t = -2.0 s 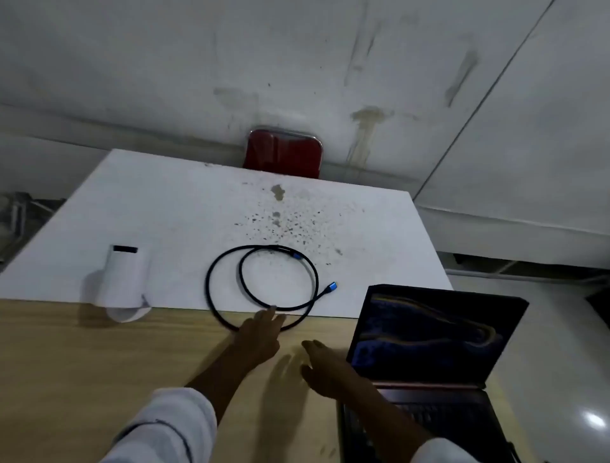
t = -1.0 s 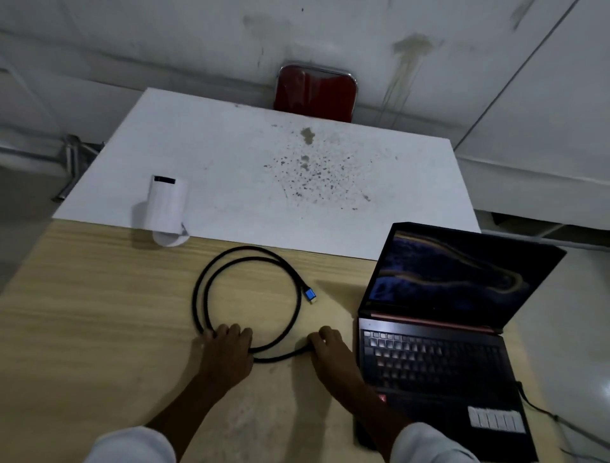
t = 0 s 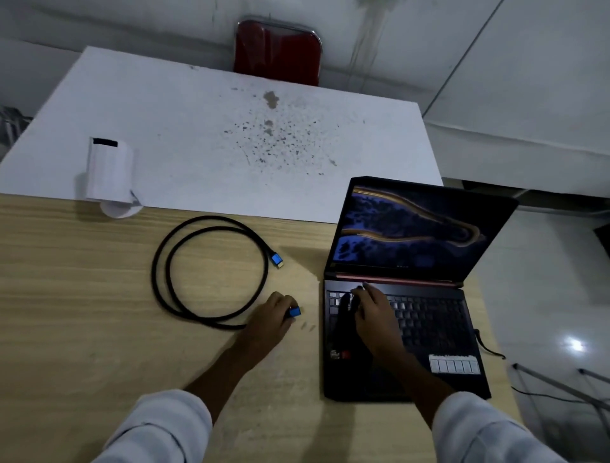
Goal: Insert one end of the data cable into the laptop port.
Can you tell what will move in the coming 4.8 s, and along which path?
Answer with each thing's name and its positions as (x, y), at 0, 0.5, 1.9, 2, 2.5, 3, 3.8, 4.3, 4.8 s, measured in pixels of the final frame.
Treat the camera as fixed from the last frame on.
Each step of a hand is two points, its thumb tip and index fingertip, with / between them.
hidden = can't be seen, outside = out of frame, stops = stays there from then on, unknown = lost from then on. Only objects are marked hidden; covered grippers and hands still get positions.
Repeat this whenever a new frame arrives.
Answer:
left hand: (293, 317)/(293, 308) (306, 320)/(305, 311) (313, 316)/(315, 302) (313, 316)/(315, 302) (312, 315)/(317, 302) (312, 316)/(316, 302) stops
right hand: (359, 310)/(355, 292) (325, 316)/(331, 280) stops

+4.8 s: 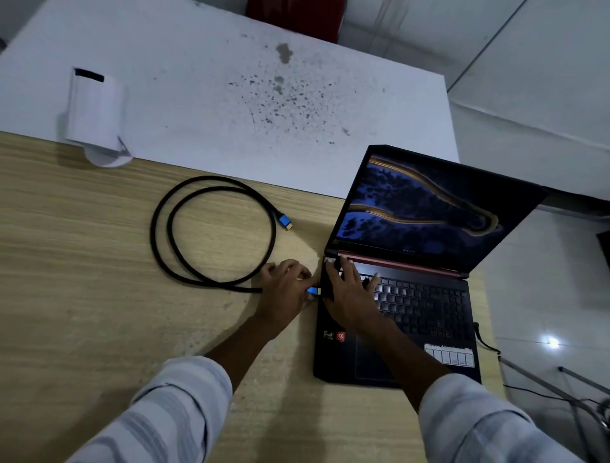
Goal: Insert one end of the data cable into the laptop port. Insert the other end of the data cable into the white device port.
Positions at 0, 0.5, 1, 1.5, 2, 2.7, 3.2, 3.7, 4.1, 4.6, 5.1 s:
black data cable with blue plugs: (222, 189) (222, 189) (222, 189) (222, 188) (224, 187) (224, 187) (221, 184) (219, 196) (217, 191) (179, 196) (193, 194)
left hand: (308, 298)/(313, 282) (308, 297)/(312, 283) (306, 297)/(311, 282) (303, 297)/(311, 284) (310, 295)/(316, 284) (308, 292)/(312, 282) (262, 261)/(257, 250) (236, 271)/(234, 274) (171, 240)/(164, 219) (151, 212)/(152, 190) (108, 219)/(106, 217)
right hand: (323, 294)/(329, 258) (323, 295)/(329, 259) (323, 294)/(330, 259) (324, 293)/(330, 258) (323, 294)/(329, 257) (322, 296)/(330, 259) (300, 271)/(298, 248) (286, 225)/(285, 222) (274, 201)/(270, 201) (206, 190)/(194, 191) (230, 207)/(237, 192)

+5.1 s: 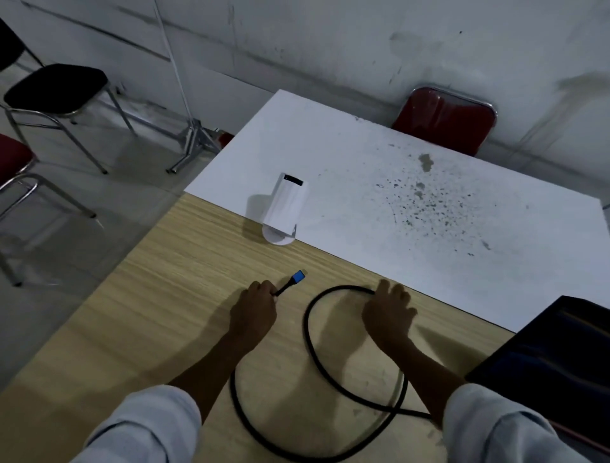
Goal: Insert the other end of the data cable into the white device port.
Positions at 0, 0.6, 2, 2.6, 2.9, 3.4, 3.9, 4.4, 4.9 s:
black data cable with blue plugs: (345, 287) (309, 292) (301, 275) (315, 276) (315, 280) (317, 280) (314, 283) (311, 286) (310, 291)
small white cylindrical projector: (286, 207) (286, 207) (283, 207) (294, 244) (292, 249) (288, 249) (291, 253) (289, 256) (290, 261)
left hand: (275, 295)/(273, 292) (256, 297)/(257, 288) (258, 274)/(261, 261) (274, 285)/(281, 281) (271, 288)/(277, 285) (273, 290)/(280, 289) (274, 285)/(279, 284) (276, 285)/(281, 290) (273, 285)/(279, 293)
right hand: (374, 307)/(381, 292) (334, 296)/(325, 281) (269, 207)/(290, 212) (286, 241)/(290, 251) (279, 247)/(295, 250) (283, 230)/(289, 212) (286, 228)/(296, 216) (285, 230)/(299, 216) (286, 234)/(301, 228)

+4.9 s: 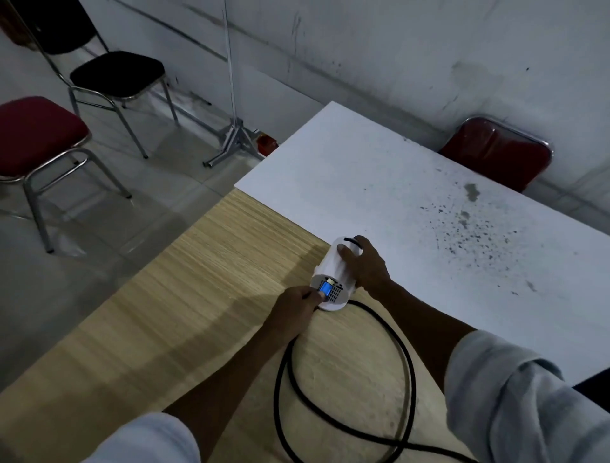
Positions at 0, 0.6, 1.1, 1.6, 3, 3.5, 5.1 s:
black data cable with blue plugs: (359, 305) (360, 304) (359, 304) (360, 304) (352, 301) (348, 297) (347, 289)
small white cylindrical projector: (335, 271) (335, 271) (335, 271) (335, 272) (338, 261) (339, 252) (340, 220)
left hand: (322, 293)/(326, 302) (324, 289)/(329, 295) (325, 290)/(330, 295) (326, 290)/(328, 298) (311, 298)/(314, 291) (306, 295)/(318, 278) (326, 252)/(318, 226)
right hand: (339, 244)/(350, 240) (338, 242)/(348, 240) (339, 244)/(348, 242) (338, 243)/(348, 241) (331, 253)/(338, 263) (331, 250)/(344, 246) (331, 227)/(338, 233)

